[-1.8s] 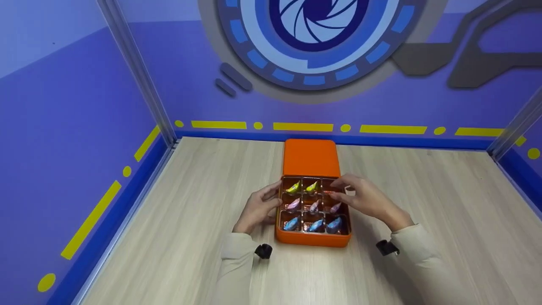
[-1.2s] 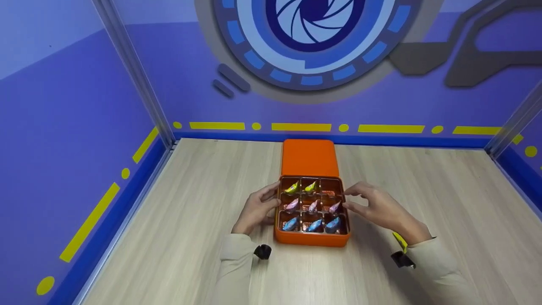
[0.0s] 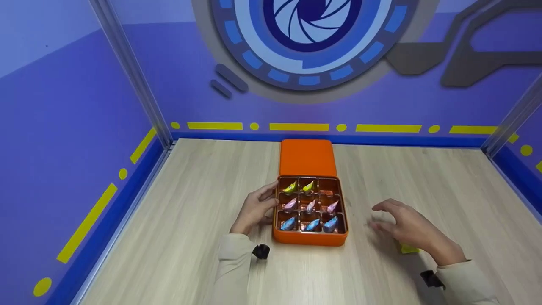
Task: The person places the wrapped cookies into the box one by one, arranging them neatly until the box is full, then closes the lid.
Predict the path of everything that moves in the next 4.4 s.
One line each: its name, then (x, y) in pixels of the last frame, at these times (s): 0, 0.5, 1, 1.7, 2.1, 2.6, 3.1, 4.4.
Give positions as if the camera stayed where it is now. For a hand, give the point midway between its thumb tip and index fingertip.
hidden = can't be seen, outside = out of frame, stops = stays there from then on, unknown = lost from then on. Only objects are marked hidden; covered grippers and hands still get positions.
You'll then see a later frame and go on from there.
yellow wrapped cookie: (407, 247) (407, 247) (400, 237) (399, 240) (402, 239) (405, 234) (398, 226) (367, 201)
right hand: (374, 220) (384, 230) (394, 239) (398, 244) (401, 243) (403, 238) (397, 230) (367, 206)

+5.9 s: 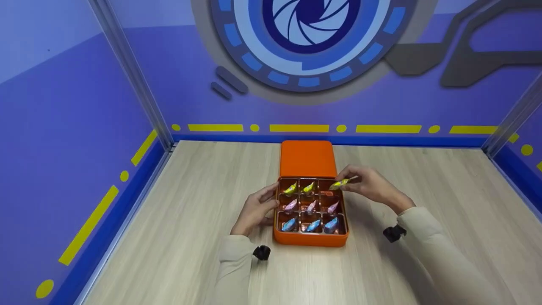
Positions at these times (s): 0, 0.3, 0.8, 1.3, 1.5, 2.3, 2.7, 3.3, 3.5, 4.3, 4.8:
yellow wrapped cookie: (340, 184) (336, 184) (332, 184) (331, 186) (330, 187) stops
left hand: (281, 195) (281, 195) (281, 195) (281, 195) (281, 195) (281, 195) (282, 195) (282, 195) (282, 193) (285, 153) (286, 146)
right hand: (341, 189) (337, 189) (334, 188) (333, 189) (332, 190) (331, 192) (332, 193) (332, 191) (331, 189) (328, 157) (327, 150)

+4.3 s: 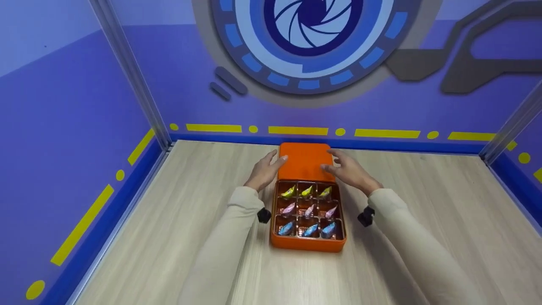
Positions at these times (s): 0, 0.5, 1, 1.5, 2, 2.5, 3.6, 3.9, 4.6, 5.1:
orange box lid: (306, 161) (305, 160) (306, 160) (307, 155) (312, 145) (313, 165) (309, 205) (309, 207) stops
left hand: (284, 155) (285, 148) (293, 154) (290, 152) (290, 147) (289, 161) (284, 203) stops
right hand: (326, 160) (326, 153) (327, 159) (330, 158) (337, 154) (341, 171) (336, 206) stops

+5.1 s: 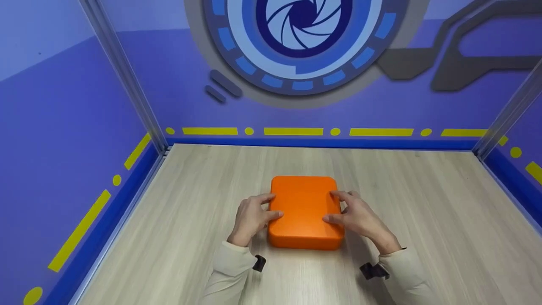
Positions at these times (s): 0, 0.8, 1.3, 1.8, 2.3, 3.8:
left hand: (281, 206) (297, 200) (297, 201) (292, 206) (287, 219) (288, 218)

